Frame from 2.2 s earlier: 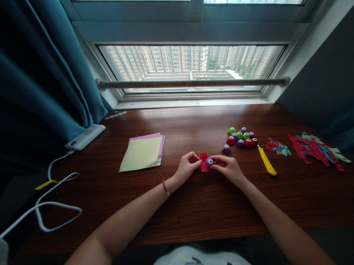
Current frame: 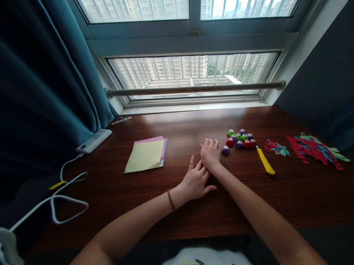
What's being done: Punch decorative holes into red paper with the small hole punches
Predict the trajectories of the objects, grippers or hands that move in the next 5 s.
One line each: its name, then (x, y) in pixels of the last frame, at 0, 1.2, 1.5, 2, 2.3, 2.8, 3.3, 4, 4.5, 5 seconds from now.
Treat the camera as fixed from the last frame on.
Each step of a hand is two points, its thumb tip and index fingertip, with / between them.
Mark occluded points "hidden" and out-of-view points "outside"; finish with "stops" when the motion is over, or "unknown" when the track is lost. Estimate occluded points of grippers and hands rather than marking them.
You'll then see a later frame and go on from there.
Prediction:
small red paper piece: hidden (206, 167) (206, 167) (207, 168) (207, 170) (209, 171) (194, 153) (196, 154) (197, 156) (198, 157)
purple hole punch: hidden (211, 168) (209, 166) (215, 160) (228, 147) (234, 143) (240, 149) stops
tiny red paper cutout: hidden hidden hidden hidden hidden hidden (208, 168) (208, 169) (223, 151) hidden
left hand: (218, 188)/(214, 167) (215, 183)/(213, 160) (205, 171)/(203, 153) (206, 175)/(207, 157) (207, 176)/(211, 163) (207, 172)/(212, 167) (190, 153)/(196, 152) (186, 151)/(198, 152) (194, 155)/(200, 154) (197, 160)/(199, 153)
right hand: (203, 145)/(207, 140) (208, 143)/(206, 140) (211, 168)/(210, 159) (215, 164)/(212, 158) (230, 148)/(229, 143) (237, 145)/(235, 139) (239, 150)/(241, 146) (208, 169)/(210, 168) (225, 151)/(226, 148) (276, 143)/(275, 141)

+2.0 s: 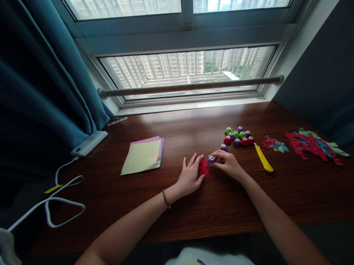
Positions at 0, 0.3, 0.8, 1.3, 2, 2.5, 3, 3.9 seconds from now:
small red paper piece: (204, 168) (205, 170) (206, 171) (191, 153) (193, 154) (194, 156) (194, 157) (195, 164)
purple hole punch: (211, 160) (224, 146) (230, 142) (238, 147) stops
tiny red paper cutout: hidden hidden hidden (205, 168) (205, 169) (219, 151) hidden hidden
left hand: (203, 175)/(204, 156) (204, 176)/(208, 163) (204, 172)/(209, 167) (186, 154)/(192, 152) (183, 151)/(195, 152) (191, 155)/(197, 154) (193, 160)/(196, 153) (197, 164)/(198, 161)
right hand: (211, 164)/(209, 158) (227, 147)/(225, 142) (234, 144)/(232, 138) (236, 148)/(239, 144) (206, 168)/(207, 168) (222, 151)/(223, 147) (274, 141)/(273, 138) (275, 139)/(277, 139)

